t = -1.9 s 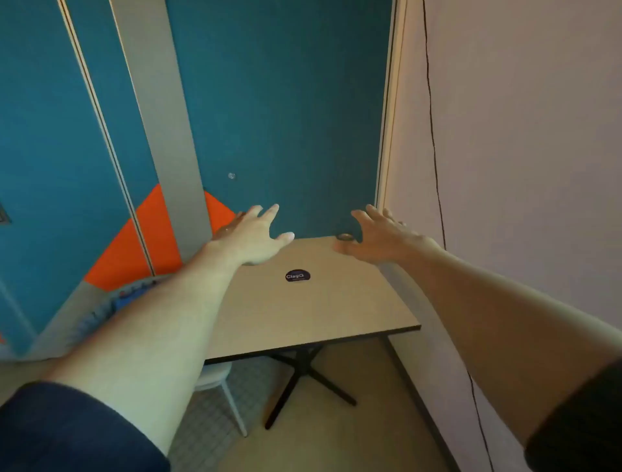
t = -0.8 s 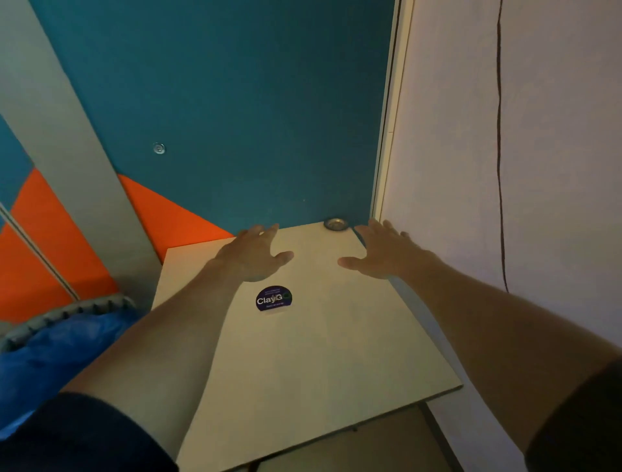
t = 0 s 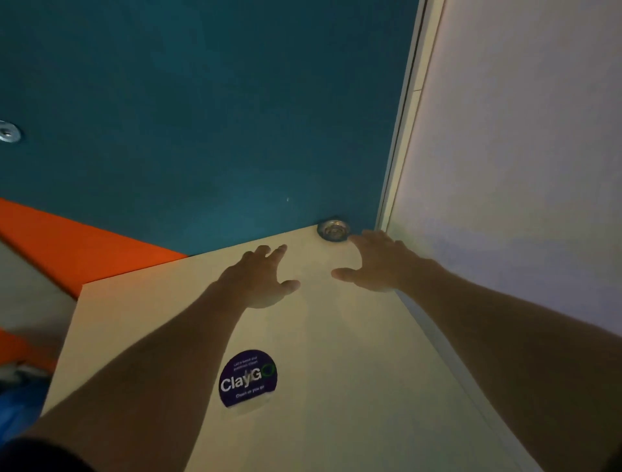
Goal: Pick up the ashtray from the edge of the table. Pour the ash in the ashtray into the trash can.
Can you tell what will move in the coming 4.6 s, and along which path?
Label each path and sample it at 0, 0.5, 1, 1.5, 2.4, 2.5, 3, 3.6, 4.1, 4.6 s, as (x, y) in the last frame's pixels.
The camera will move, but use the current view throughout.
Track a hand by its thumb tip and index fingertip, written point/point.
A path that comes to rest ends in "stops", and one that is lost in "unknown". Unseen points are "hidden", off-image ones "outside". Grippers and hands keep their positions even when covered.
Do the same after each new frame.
round metal ashtray: (333, 230) (333, 230) (333, 230) (335, 230) (330, 213) (326, 210) (298, 207) (186, 231) (27, 303) outside
left hand: (298, 279)/(283, 241) (315, 266)/(303, 239) (320, 262)/(310, 240) (322, 262)/(312, 239) (308, 218)/(311, 218) (304, 217)/(308, 216) (272, 215)/(275, 211) (146, 243)/(150, 239) outside outside
right hand: (332, 270)/(351, 231) (341, 244)/(352, 228) (353, 235)/(357, 239) (354, 230)/(353, 232) (348, 212)/(349, 213) (345, 208)/(347, 209) (323, 205)/(322, 205) (227, 223)/(224, 223) (85, 287)/(79, 286) outside

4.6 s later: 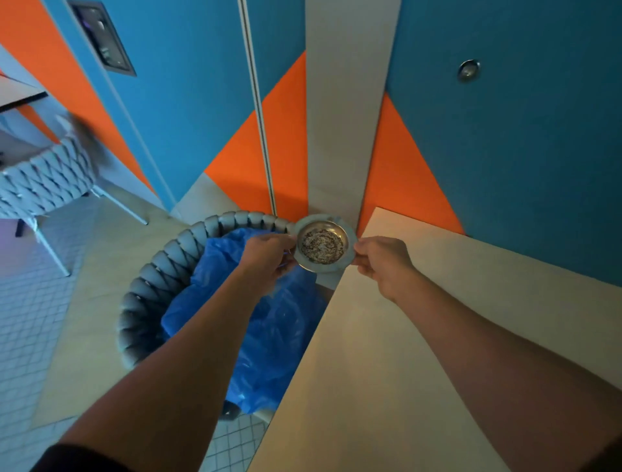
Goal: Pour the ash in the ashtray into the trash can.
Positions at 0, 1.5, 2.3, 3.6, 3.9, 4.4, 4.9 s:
round metal ashtray: (324, 243) (251, 288) (243, 282) (250, 280) (250, 279) (252, 282) (251, 285)
left hand: (294, 239)/(297, 241) (232, 291)/(233, 290) (232, 283)/(231, 283) (241, 288)/(241, 291) (242, 286)/(241, 290) (243, 288)/(242, 292) (242, 291)/(241, 296)
right hand: (357, 248)/(353, 244) (290, 313)/(302, 314) (287, 309)/(297, 307) (287, 308)/(294, 299) stops

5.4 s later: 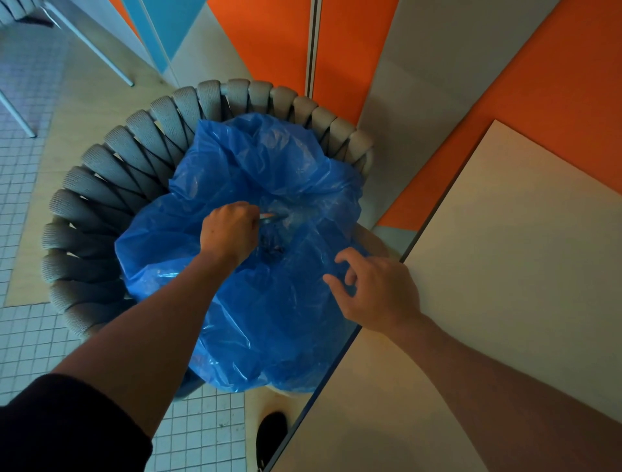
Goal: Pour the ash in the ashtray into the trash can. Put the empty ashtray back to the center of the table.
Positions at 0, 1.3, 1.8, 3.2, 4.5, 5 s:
round metal ashtray: (265, 216) (259, 179) (265, 219) (271, 219) outside outside
left hand: (249, 217)/(249, 224) (243, 203)/(245, 206) (248, 231)/(254, 231) (238, 223)/(236, 219) outside outside
right hand: (325, 274)/(337, 260) (325, 274)/(336, 260) (325, 274)/(337, 261) (329, 263)/(337, 256) outside outside

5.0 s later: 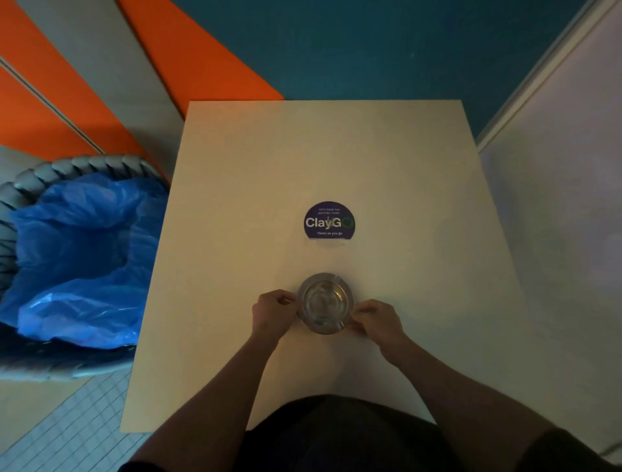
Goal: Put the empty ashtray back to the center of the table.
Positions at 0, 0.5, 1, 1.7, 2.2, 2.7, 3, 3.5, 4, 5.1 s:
round metal ashtray: (325, 303) (332, 306) (332, 305) (332, 306) (332, 306) (332, 290) (331, 266) (331, 226) (332, 220) (331, 221)
left hand: (299, 304)/(299, 301) (313, 327)/(309, 337) (304, 298)/(304, 301) (305, 310)/(305, 309) (306, 310)/(304, 309) (305, 296)/(305, 293) (304, 272)/(305, 269) (307, 231)/(306, 227) stops
right hand: (354, 318)/(352, 314) (362, 285)/(360, 287) (360, 310)/(359, 312) (361, 309)/(358, 309) (358, 312)/(359, 311) (358, 296)/(358, 295) (357, 272)/(358, 270) (354, 234)/(355, 232) (356, 225)/(356, 225) (356, 227)/(355, 224)

